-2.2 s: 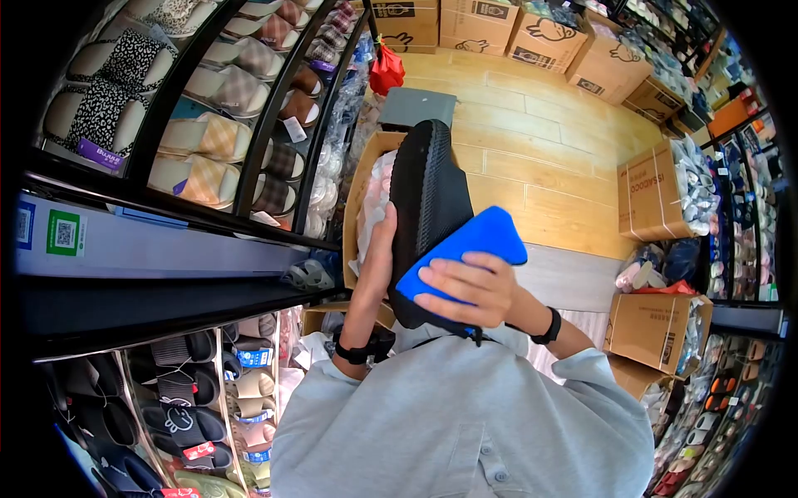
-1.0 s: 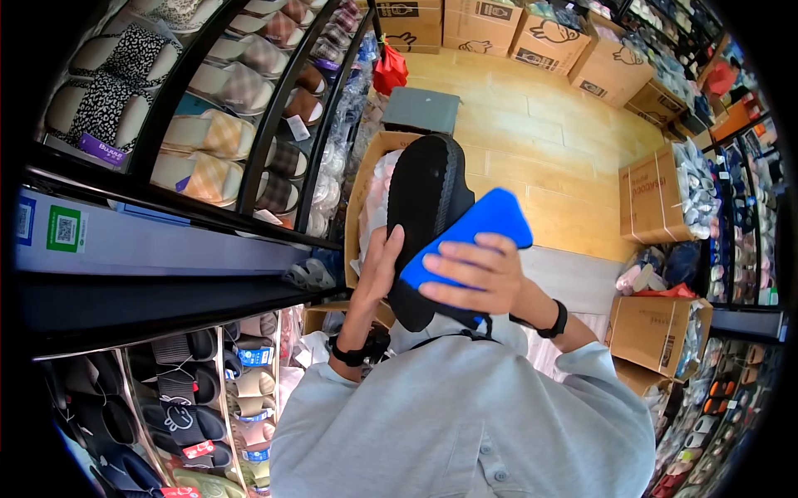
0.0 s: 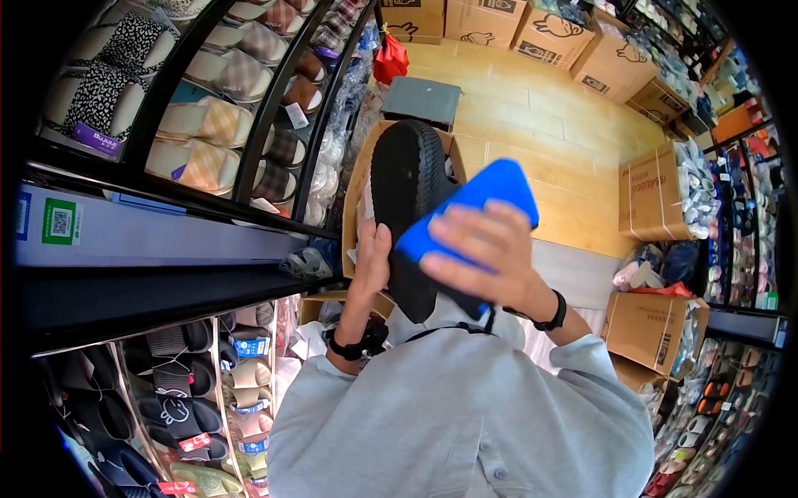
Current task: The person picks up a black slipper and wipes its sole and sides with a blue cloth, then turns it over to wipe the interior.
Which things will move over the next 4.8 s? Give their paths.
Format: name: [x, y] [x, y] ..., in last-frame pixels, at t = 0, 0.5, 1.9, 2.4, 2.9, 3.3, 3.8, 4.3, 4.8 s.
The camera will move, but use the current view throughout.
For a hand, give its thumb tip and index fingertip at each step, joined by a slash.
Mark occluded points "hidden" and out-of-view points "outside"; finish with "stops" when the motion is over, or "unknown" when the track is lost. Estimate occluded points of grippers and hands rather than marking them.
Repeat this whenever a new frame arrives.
black slipper: [411, 214] [411, 214] [415, 216] [411, 212] [398, 207] [387, 204] [369, 197] [381, 215] [397, 229]
blue cloth: [469, 230] [459, 251] [444, 272] [445, 266] [434, 260] [416, 252] [401, 211] [414, 174] [434, 182]
left hand: [382, 216]/[401, 218] [381, 220]/[398, 223] [371, 208]/[408, 208] [368, 204]/[407, 207] [342, 205]/[385, 199] [334, 197]/[382, 192] [334, 187]/[379, 187] [343, 198]/[383, 205] [370, 216]/[389, 232]
right hand: [444, 264]/[426, 252] [438, 283]/[411, 281] [422, 296]/[401, 295] [422, 291]/[404, 287] [419, 283]/[395, 278] [396, 289]/[379, 273] [372, 246]/[355, 219] [385, 205]/[376, 167] [396, 211]/[383, 178]

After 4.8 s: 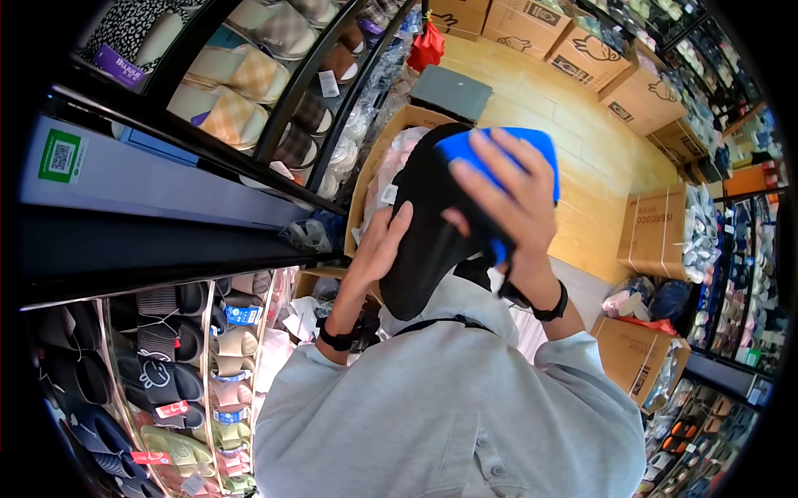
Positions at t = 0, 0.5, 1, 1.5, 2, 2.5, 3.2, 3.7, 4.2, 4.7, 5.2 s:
black slipper: [428, 219] [454, 218] [449, 219] [454, 218] [454, 219] [460, 219] [464, 209] [461, 211] [457, 218] [446, 216] [451, 214]
blue cloth: [500, 183] [530, 181] [528, 197] [532, 211] [528, 213] [535, 218] [518, 248] [532, 245] [538, 243] [527, 232] [527, 231]
left hand: [405, 201]/[417, 221] [434, 209]/[434, 220] [433, 211]/[431, 222] [425, 199]/[432, 218] [422, 203]/[439, 216] [436, 202]/[452, 220] [437, 200]/[451, 205] [437, 202]/[456, 220] [437, 202]/[449, 219] [421, 200]/[435, 204] [434, 199]/[442, 214]
right hand: [452, 203]/[452, 167] [493, 183]/[521, 137] [484, 224]/[508, 172] [490, 235]/[522, 177] [493, 229]/[522, 180] [492, 239]/[507, 205] [488, 275]/[468, 268] [493, 271]/[482, 255] [495, 265]/[497, 244] [495, 257]/[483, 234] [494, 252]/[487, 226]

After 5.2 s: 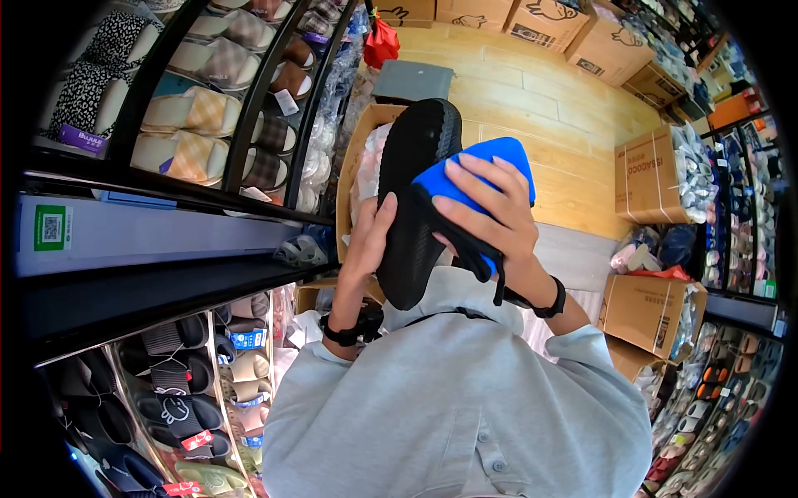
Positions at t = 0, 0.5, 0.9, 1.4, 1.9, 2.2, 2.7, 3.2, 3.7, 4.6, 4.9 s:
black slipper: [410, 202] [405, 203] [412, 197] [412, 198] [420, 195] [424, 191] [418, 192] [414, 195] [414, 203] [420, 209] [421, 205]
blue cloth: [475, 202] [472, 205] [467, 219] [484, 215] [491, 213] [467, 243] [478, 220] [468, 221] [474, 221] [482, 226] [473, 238]
left hand: [387, 190]/[403, 204] [382, 200]/[402, 204] [376, 197]/[401, 200] [375, 195]/[415, 188] [377, 192]/[416, 184] [379, 181]/[425, 189] [382, 181]/[421, 197] [378, 183]/[412, 202] [382, 190]/[412, 206] [389, 201]/[425, 207] [382, 200]/[419, 208]
right hand: [447, 230]/[427, 206] [444, 240]/[422, 224] [438, 253]/[413, 243] [452, 245]/[439, 227] [450, 243]/[452, 212] [434, 274]/[417, 266] [435, 257]/[429, 230] [428, 261]/[415, 238] [433, 264]/[423, 234] [445, 271]/[436, 245] [446, 272]/[424, 264]

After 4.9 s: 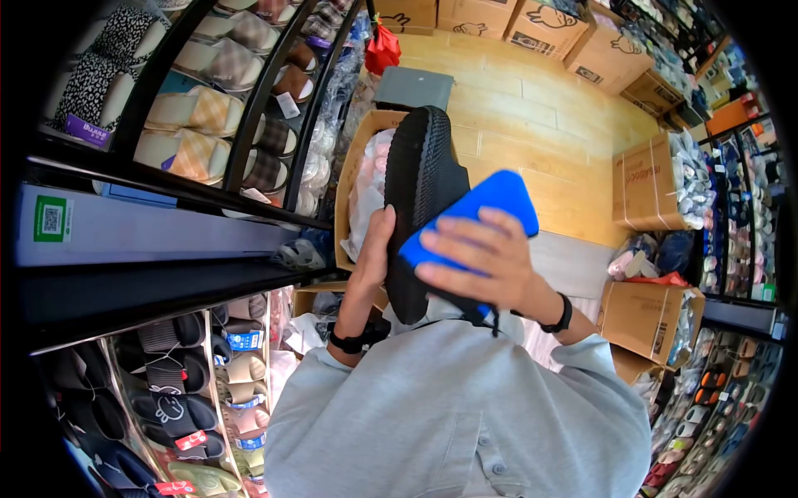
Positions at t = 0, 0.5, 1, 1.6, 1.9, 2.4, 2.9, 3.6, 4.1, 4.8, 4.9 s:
black slipper: [420, 208] [411, 204] [385, 191] [394, 186] [413, 188] [435, 179] [429, 166] [427, 163] [427, 154] [433, 157] [435, 164]
blue cloth: [471, 238] [478, 218] [428, 257] [450, 255] [461, 239] [475, 225] [465, 230] [432, 246] [436, 254] [436, 242] [447, 229]
left hand: [381, 202]/[418, 211] [368, 197]/[411, 197] [344, 195]/[385, 193] [347, 175]/[376, 170] [369, 180]/[393, 191] [395, 205]/[426, 209] [389, 177]/[424, 197] [381, 178]/[416, 183] [390, 169]/[420, 167] [403, 192]/[413, 161] [398, 183]/[421, 163]
right hand: [444, 272]/[423, 262] [441, 254]/[431, 233] [419, 295]/[391, 290] [465, 213]/[424, 207] [480, 179]/[442, 190] [500, 170]/[461, 173] [484, 183]/[455, 179] [413, 287]/[383, 278] [416, 288]/[390, 283] [414, 278]/[388, 266] [424, 267]/[397, 253]

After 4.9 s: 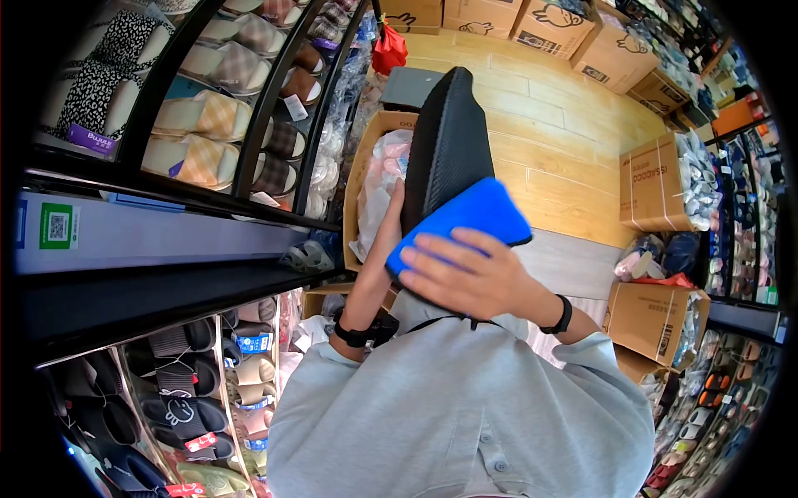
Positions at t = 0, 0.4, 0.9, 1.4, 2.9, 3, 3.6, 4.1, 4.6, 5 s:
black slipper: [446, 172] [446, 170] [440, 185] [446, 181] [443, 165] [448, 159] [447, 147] [388, 121] [442, 146] [461, 144]
blue cloth: [460, 240] [487, 195] [498, 175] [484, 198] [478, 200] [446, 242] [442, 257] [478, 253] [527, 151] [512, 101]
left hand: [410, 192]/[432, 171] [400, 182]/[437, 182] [399, 181]/[435, 182] [405, 191]/[431, 188] [394, 176]/[433, 178] [403, 181]/[432, 175] [398, 166]/[430, 172] [353, 151]/[386, 179] [397, 160]/[441, 182] [420, 148]/[455, 150]
right hand: [437, 277]/[411, 264] [457, 222]/[435, 195] [460, 188]/[460, 141] [452, 221]/[436, 192] [440, 234]/[421, 208] [424, 276]/[398, 268] [427, 294]/[399, 293] [467, 292]/[459, 253] [504, 158]/[513, 118] [490, 125]/[485, 85]

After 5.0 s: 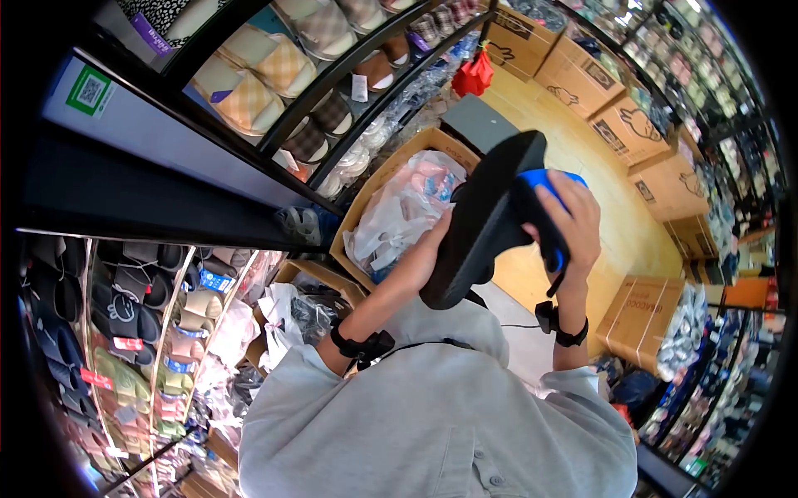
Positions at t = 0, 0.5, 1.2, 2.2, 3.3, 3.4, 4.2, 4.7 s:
black slipper: [484, 218] [478, 200] [421, 237] [407, 218] [409, 246] [410, 246] [406, 253] [403, 256]
blue cloth: [549, 215] [527, 159] [449, 171] [462, 226] [479, 216] [480, 212] [476, 216] [465, 225]
left hand: [445, 204]/[476, 218] [440, 197]/[465, 204] [390, 257]/[426, 252] [374, 257]/[410, 235] [376, 275]/[409, 252] [375, 275]/[405, 252] [375, 279]/[409, 258] [369, 279]/[415, 263]
right hand: [517, 225]/[533, 188] [500, 189]/[499, 153] [430, 214]/[408, 180] [455, 277]/[432, 264] [465, 263]/[453, 236] [465, 246]/[455, 211] [461, 259]/[450, 234] [456, 274]/[437, 257]

